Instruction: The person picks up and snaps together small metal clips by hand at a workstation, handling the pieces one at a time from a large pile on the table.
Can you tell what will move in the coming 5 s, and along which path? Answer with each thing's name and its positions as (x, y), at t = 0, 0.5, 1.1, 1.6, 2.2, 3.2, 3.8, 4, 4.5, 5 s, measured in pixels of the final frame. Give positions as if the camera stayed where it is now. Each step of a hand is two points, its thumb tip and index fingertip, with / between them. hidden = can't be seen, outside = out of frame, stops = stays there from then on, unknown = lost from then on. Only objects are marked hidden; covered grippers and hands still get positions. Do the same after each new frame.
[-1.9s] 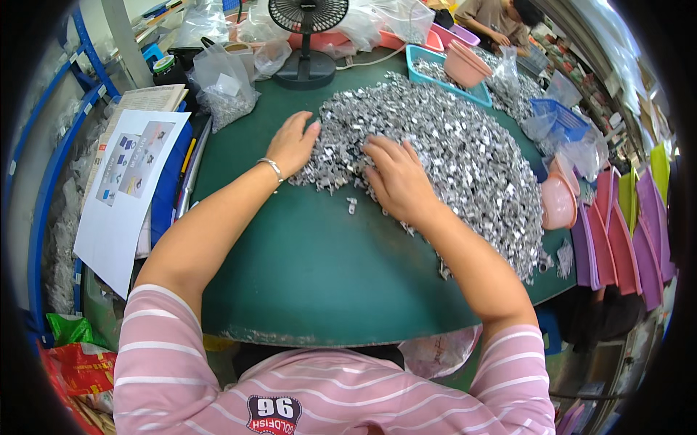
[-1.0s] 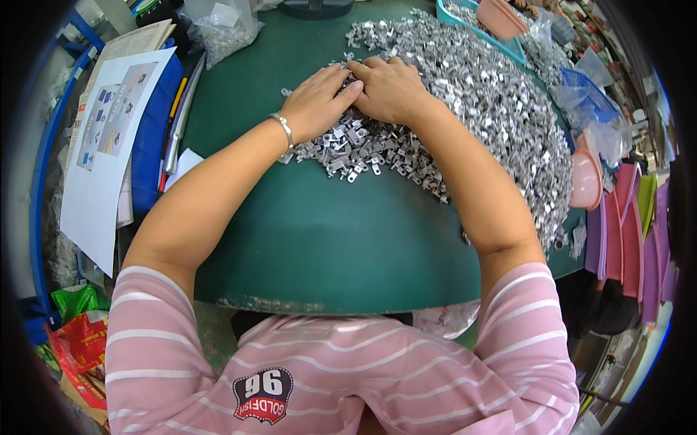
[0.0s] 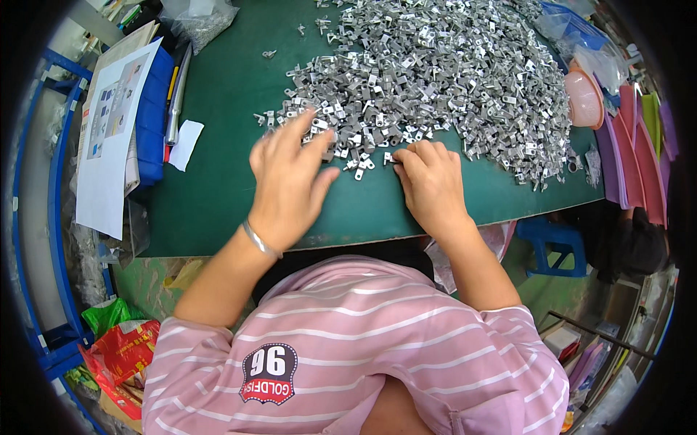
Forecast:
batch of small metal clips: (343, 114) (327, 117) stops
small metal clip: (389, 159) (364, 209) (357, 217) stops
small metal clip: hidden hidden (358, 167) (370, 178) (384, 190) (370, 204) stops
small metal clip: hidden hidden hidden hidden (350, 173) (348, 182) (356, 193) (356, 202) (360, 210) (360, 209)
small metal clip: hidden hidden hidden hidden hidden (371, 176) (370, 186) (372, 191) (392, 142) hidden
left hand: (326, 171)/(327, 133) (357, 227)/(356, 195) (350, 226)/(349, 209) (346, 187)/(356, 164) (347, 192)/(349, 181) (342, 182)/(349, 172) (347, 195)/(353, 182) (350, 202)/(353, 195) (352, 207)/(355, 198) (329, 177)/(331, 171)
right hand: (403, 166)/(401, 163) (377, 206)/(376, 208) (366, 176)/(368, 164) (392, 200)/(385, 185) (394, 204)/(398, 192) (382, 183)/(385, 180) (382, 191)/(375, 190) (383, 193)/(377, 190) (407, 140)/(401, 147) (423, 86)/(416, 77)

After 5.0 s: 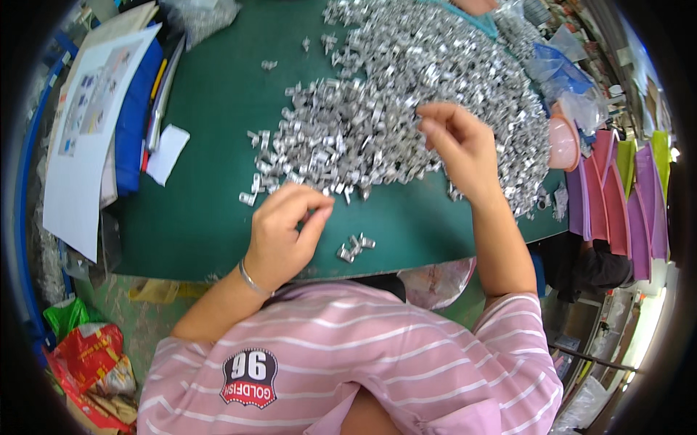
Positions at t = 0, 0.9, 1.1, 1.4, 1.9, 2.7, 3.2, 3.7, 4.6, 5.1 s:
small metal clip: hidden (359, 214) (351, 218) (351, 216) (349, 220) (348, 231) (328, 238) (330, 223) (333, 248) (330, 249)
small metal clip: hidden (359, 196) (350, 197) (363, 204) (358, 225) (354, 228) hidden hidden hidden hidden
small metal clip: hidden hidden hidden hidden hidden hidden (351, 187) (366, 220) stops
left hand: (324, 209)/(327, 203) (345, 220)/(350, 204) (337, 226)/(337, 220) (341, 225)/(340, 221) (342, 230)/(340, 223) (343, 235)/(340, 229) (323, 248)/(321, 243) (323, 230)/(321, 226) (317, 250)/(320, 248) (319, 224)/(318, 214)
right hand: (425, 128)/(419, 117) (368, 223)/(364, 211) (365, 210)/(364, 197) (370, 205)/(372, 193) (369, 228)/(374, 214) (361, 235)/(379, 241) (352, 200)/(358, 196) (375, 230)/(370, 229) (379, 236)/(376, 234) (379, 190)/(384, 185)

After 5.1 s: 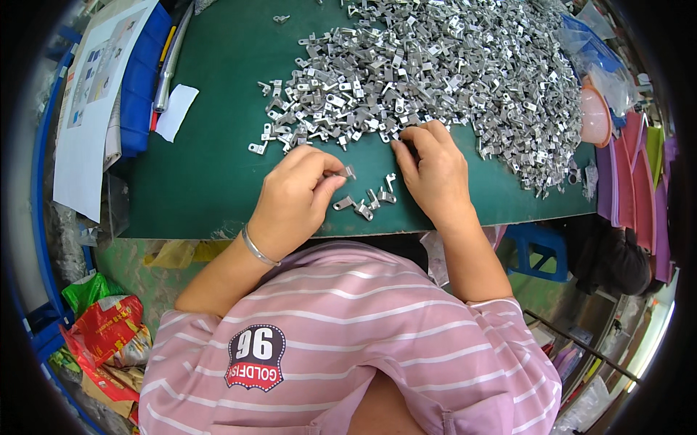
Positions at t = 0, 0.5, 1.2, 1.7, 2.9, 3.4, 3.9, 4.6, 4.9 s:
small metal clip: (347, 172) (355, 181) (360, 194) (360, 194) (360, 194) hidden hidden hidden hidden
small metal clip: (396, 136) (389, 177) (392, 176) (392, 176) hidden hidden hidden hidden hidden
small metal clip: hidden hidden hidden (384, 157) (397, 177) hidden hidden hidden hidden
small metal clip: hidden hidden hidden hidden (350, 175) (364, 179) (355, 180) (334, 166) (337, 169)
small metal clip: hidden hidden hidden hidden (383, 138) (388, 166) (367, 180) hidden hidden
left hand: (335, 178)/(334, 167) (340, 188)/(343, 181) (345, 170)/(351, 157) (349, 159)/(349, 143) (336, 167)/(342, 159) (349, 182)/(341, 176) (336, 183)/(329, 178) (318, 172)/(324, 153) (320, 173)/(324, 159)
right hand: (401, 144)/(407, 139) (401, 180)/(395, 183) (394, 152)/(402, 149) (395, 159)/(395, 159) (389, 134)/(388, 130) (406, 161)/(393, 158) (390, 181)/(380, 175) (396, 153)/(393, 151) (394, 158)/(392, 156)

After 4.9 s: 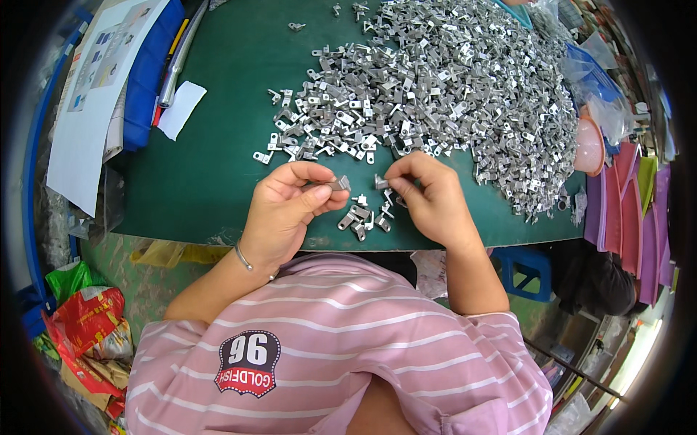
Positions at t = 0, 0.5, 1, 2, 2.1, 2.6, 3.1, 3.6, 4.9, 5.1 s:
small metal clip: (340, 185) (367, 190) hidden hidden hidden hidden hidden hidden hidden hidden
small metal clip: hidden hidden hidden (365, 157) (366, 157) (340, 168) (366, 186) (372, 190) hidden hidden
small metal clip: hidden hidden hidden (394, 160) (393, 160) (398, 168) (388, 181) (381, 184) hidden hidden
left hand: (323, 187)/(328, 174) (337, 197)/(335, 179) (292, 182)/(296, 177) (352, 170)/(359, 160) (351, 169)/(358, 160) (336, 176)/(343, 161) (350, 188)/(359, 169) (357, 197)/(362, 176) (359, 159)/(364, 144) (357, 160)/(364, 147)
right hand: (395, 177)/(393, 175) (370, 193)/(366, 185) (493, 24)/(493, 11) (404, 176)/(403, 159) (403, 174)/(402, 158) (399, 177)/(407, 167) (397, 187)/(388, 184) (391, 193)/(381, 188) (393, 181)/(391, 180) (397, 189)/(392, 188)

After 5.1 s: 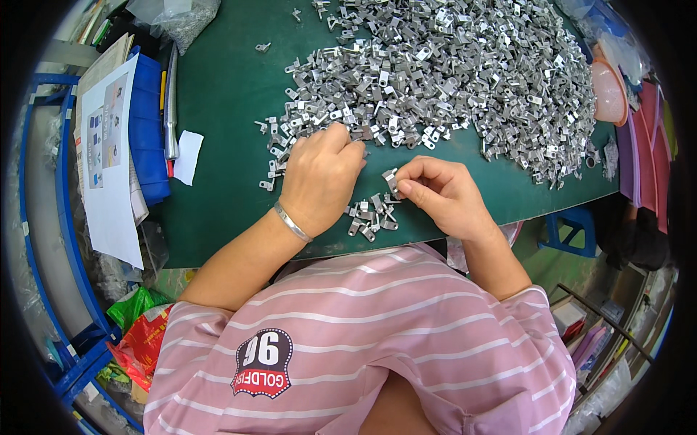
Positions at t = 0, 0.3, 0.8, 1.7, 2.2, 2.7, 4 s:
small metal clip: (391, 179) (408, 183) (407, 202) hidden hidden hidden hidden
small metal clip: hidden hidden (366, 173) (366, 206) hidden hidden hidden
small metal clip: hidden hidden (383, 135) (393, 199) hidden hidden hidden
small metal clip: hidden hidden hidden hidden (352, 146) (350, 146) (346, 202)
small metal clip: hidden hidden hidden hidden (400, 138) (404, 176) (397, 189)
left hand: (356, 163)/(358, 150) (357, 172)/(363, 164) (362, 189)/(362, 165) (358, 224)/(366, 212) (345, 165)/(347, 152) (337, 153)/(339, 147) (327, 207)/(333, 200)
right hand: (398, 186)/(394, 184) (421, 192)/(419, 186) (395, 140)/(398, 131) (403, 215)/(401, 209) (412, 147)/(415, 133) (405, 178)/(406, 165) (406, 183)/(406, 180)

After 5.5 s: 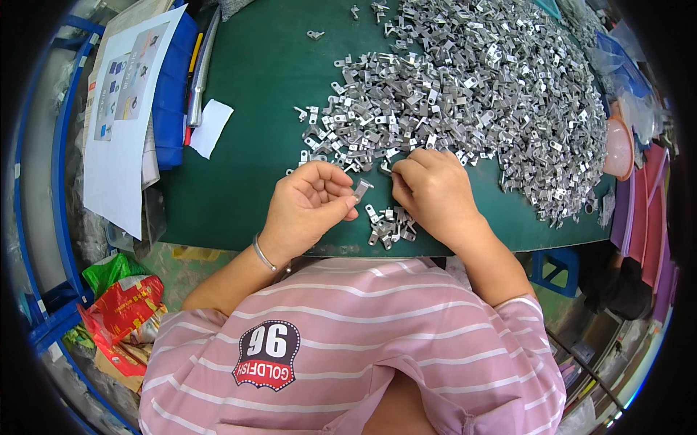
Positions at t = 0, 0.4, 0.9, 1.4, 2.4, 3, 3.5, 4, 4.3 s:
small metal clip: (362, 189) (360, 190) (363, 190) (367, 204) hidden hidden hidden hidden hidden
small metal clip: (386, 167) (390, 187) (390, 201) (376, 206) hidden hidden hidden hidden hidden
small metal clip: hidden hidden hidden hidden (318, 180) (351, 195) (360, 211) hidden hidden
small metal clip: hidden hidden hidden hidden (367, 170) (372, 191) (374, 212) hidden hidden
small metal clip: hidden hidden hidden hidden hidden hidden hidden (354, 168) (378, 178)
left hand: (351, 198)/(347, 182) (349, 201)/(345, 184) (351, 200)/(346, 185) (357, 208)/(357, 200) (314, 183)/(319, 171) (342, 207)/(343, 193) (346, 221)/(347, 214) (342, 184)/(342, 167) (334, 177)/(333, 168)
right hand: (401, 176)/(406, 179) (403, 188)/(402, 191) (406, 202)/(400, 194) (374, 215)/(373, 197) (372, 180)/(374, 172) (383, 191)/(376, 180) (392, 212)/(388, 207) (373, 173)/(363, 160) (387, 177)/(383, 171)

